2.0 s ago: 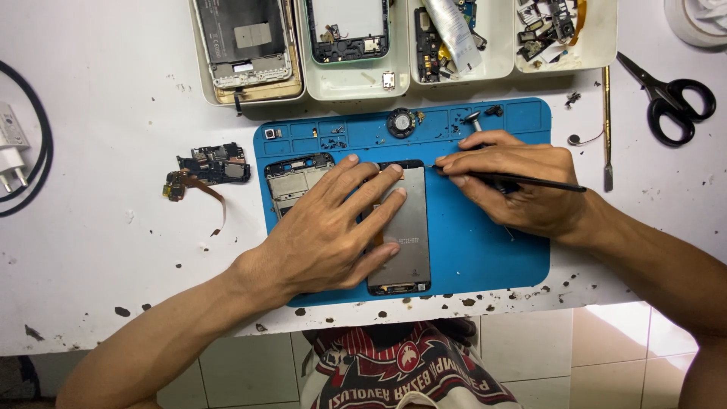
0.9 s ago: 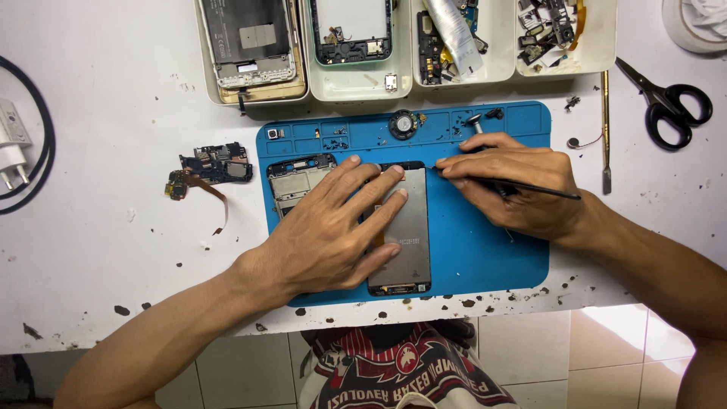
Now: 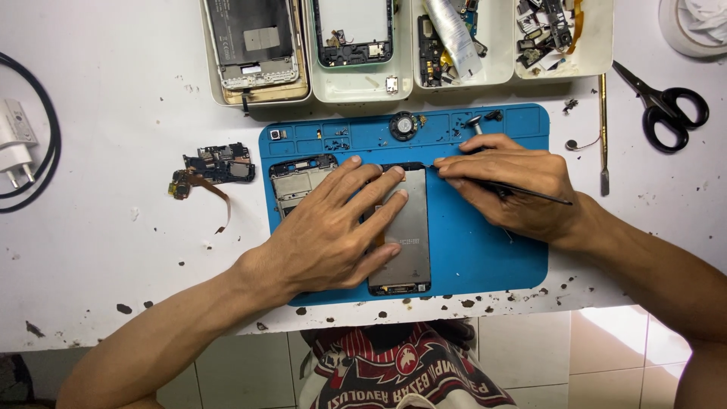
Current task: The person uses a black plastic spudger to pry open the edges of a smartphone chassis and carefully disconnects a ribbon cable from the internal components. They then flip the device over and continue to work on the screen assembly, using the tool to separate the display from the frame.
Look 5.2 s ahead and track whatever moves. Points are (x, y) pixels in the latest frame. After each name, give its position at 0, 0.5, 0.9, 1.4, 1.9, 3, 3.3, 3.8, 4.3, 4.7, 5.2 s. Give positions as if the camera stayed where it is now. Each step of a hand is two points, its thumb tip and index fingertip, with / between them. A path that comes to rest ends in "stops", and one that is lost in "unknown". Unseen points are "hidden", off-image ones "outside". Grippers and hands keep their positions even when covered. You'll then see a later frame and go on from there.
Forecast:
black tweezers-like pry tool: (501, 185) (501, 185) (499, 186) (482, 179) (464, 174) (457, 183) (456, 183) (458, 180) (453, 188) stops
left hand: (403, 250)/(405, 194) (402, 248)/(405, 194) (404, 248)/(406, 207) (403, 247)/(403, 224) (397, 249)/(394, 240) stops
right hand: (447, 185)/(443, 174) (447, 184)/(443, 175) (446, 184)/(443, 173) (428, 186)/(421, 171) (415, 170)/(409, 171) (410, 177)/(403, 176) (408, 175)/(402, 177) (412, 173)/(407, 174) (406, 177)/(398, 178) (414, 176)/(406, 176) (411, 177)/(400, 177)

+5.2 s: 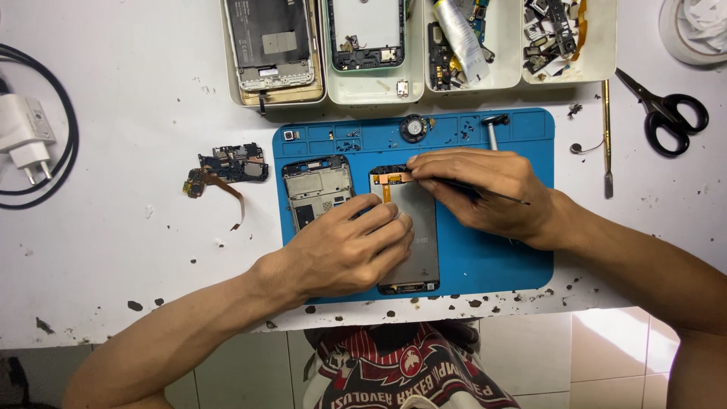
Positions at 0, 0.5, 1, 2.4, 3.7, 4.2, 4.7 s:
black tweezers-like pry tool: (467, 186) (458, 197) (455, 184) (446, 192) (444, 191) (443, 192) (456, 187)
right hand: (422, 178)/(412, 177) (422, 184)/(406, 186) (408, 178)/(397, 178) (401, 183)/(390, 184) (399, 182)/(387, 179) (400, 184)/(388, 184) (403, 181)/(395, 178)

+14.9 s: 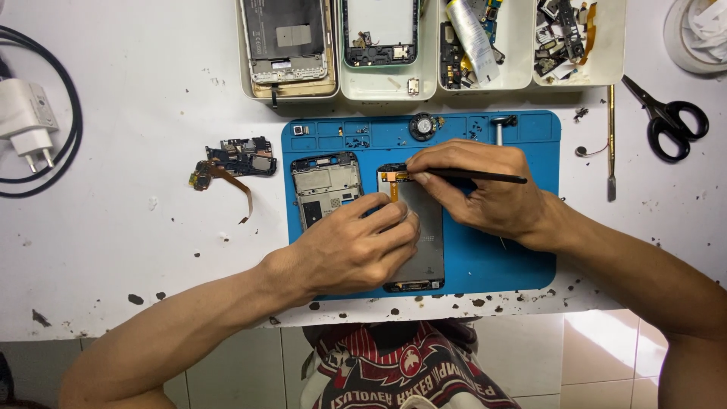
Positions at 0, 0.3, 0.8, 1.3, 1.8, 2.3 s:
black tweezers-like pry tool: (465, 174) (464, 173) (481, 151) (538, 131) (625, 118) (604, 166)
left hand: (412, 239)/(408, 241) (411, 238)/(408, 240) (410, 240)/(411, 239) (387, 203)/(365, 161) (448, 229)/(398, 162) (445, 220)/(388, 153)
right hand: (419, 169)/(411, 169) (418, 168)/(410, 168) (432, 153)/(424, 147) (484, 151)/(475, 153) (552, 153)/(536, 153) (573, 201)/(570, 197)

